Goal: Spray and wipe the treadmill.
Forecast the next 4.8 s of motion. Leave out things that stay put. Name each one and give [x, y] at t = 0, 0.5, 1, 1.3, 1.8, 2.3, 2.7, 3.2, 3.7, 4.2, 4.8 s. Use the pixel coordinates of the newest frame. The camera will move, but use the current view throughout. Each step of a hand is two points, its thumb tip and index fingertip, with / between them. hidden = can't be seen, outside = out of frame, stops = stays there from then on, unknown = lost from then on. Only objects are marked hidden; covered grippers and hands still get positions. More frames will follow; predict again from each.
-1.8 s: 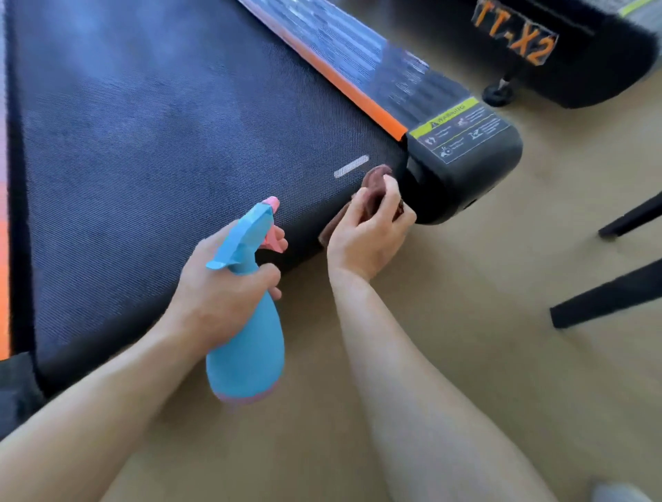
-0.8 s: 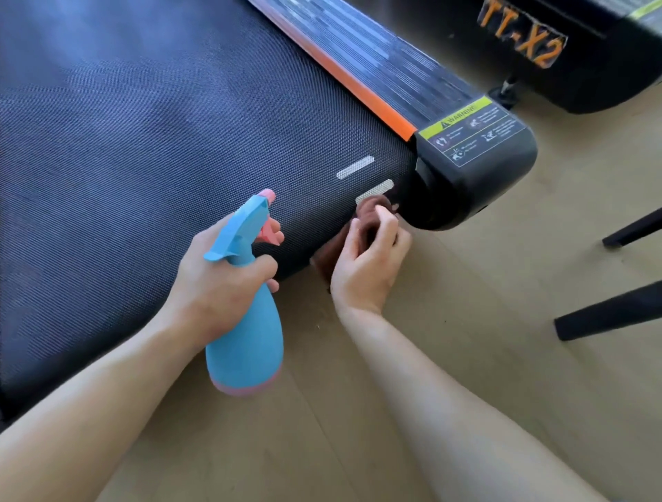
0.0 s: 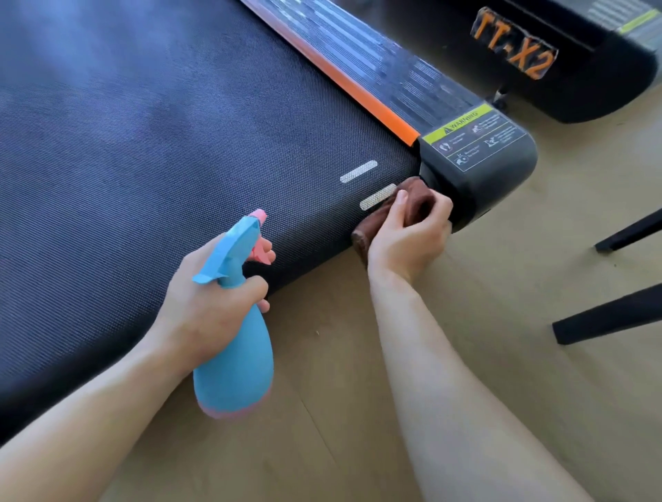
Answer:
blue spray bottle with pink nozzle: [238, 333] [253, 323] [270, 331] [252, 340] [198, 371] outside outside outside outside outside [16, 399]
brown towel: [393, 212] [393, 214] [386, 198] [351, 216] [335, 213] [219, 264] [156, 304] [41, 327] [100, 278] [12, 283] [208, 237]
left hand: [257, 287]/[271, 238] [272, 277]/[286, 222] [289, 285]/[306, 235] [275, 288]/[286, 240] [225, 312]/[231, 258] [32, 427]/[19, 337] outside outside outside outside [39, 316]/[23, 245]
right hand: [409, 198]/[422, 199] [408, 206]/[422, 202] [393, 199]/[402, 176] [361, 210]/[355, 180] [347, 204]/[342, 176] [214, 238]/[205, 220] [125, 268]/[113, 253] outside [51, 270]/[42, 256] outside [191, 215]/[173, 210]

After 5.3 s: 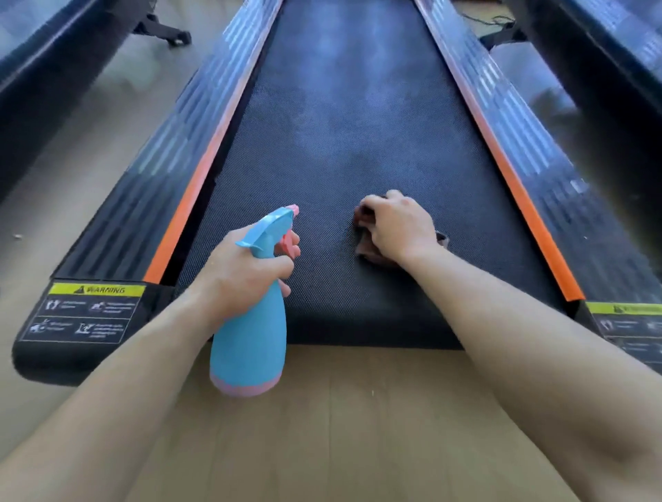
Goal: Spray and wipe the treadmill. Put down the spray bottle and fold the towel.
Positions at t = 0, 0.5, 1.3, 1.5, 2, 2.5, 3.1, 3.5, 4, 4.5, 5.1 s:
blue spray bottle with pink nozzle: [253, 315] [247, 397] hidden hidden hidden hidden hidden hidden hidden hidden hidden
brown towel: [372, 240] [415, 349] hidden hidden hidden hidden hidden hidden hidden hidden hidden
left hand: [288, 268]/[306, 228] [304, 339]/[336, 269] unknown
right hand: [365, 218]/[357, 206] [386, 313]/[382, 306] unknown

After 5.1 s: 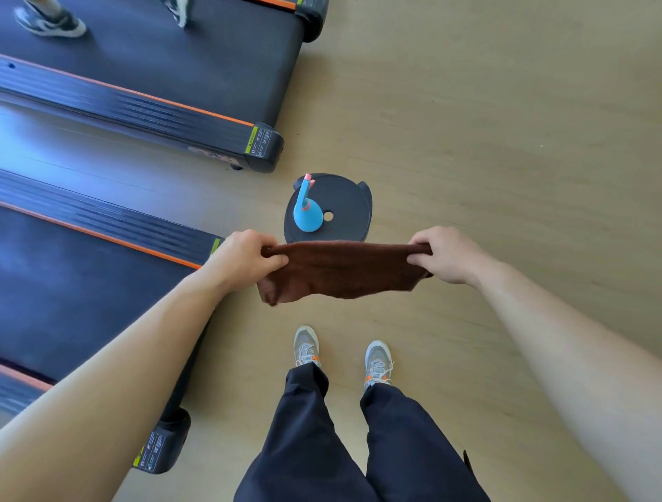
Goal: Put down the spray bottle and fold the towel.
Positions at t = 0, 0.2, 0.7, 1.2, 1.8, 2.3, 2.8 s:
brown towel: [344, 269] [344, 264] [342, 270] [354, 308] [346, 253] [344, 210] [346, 212]
left hand: [285, 253]/[282, 258] [311, 270]/[310, 274] [341, 298]/[341, 293] [336, 317]/[340, 286] [334, 248]/[322, 235] [343, 234]/[337, 214] [335, 248]/[336, 233]
right hand: [409, 258]/[412, 261] [383, 271]/[392, 281] [335, 311]/[353, 299] [375, 292]/[356, 298] [358, 256]/[365, 239] [363, 223]/[360, 199] [362, 240]/[356, 221]

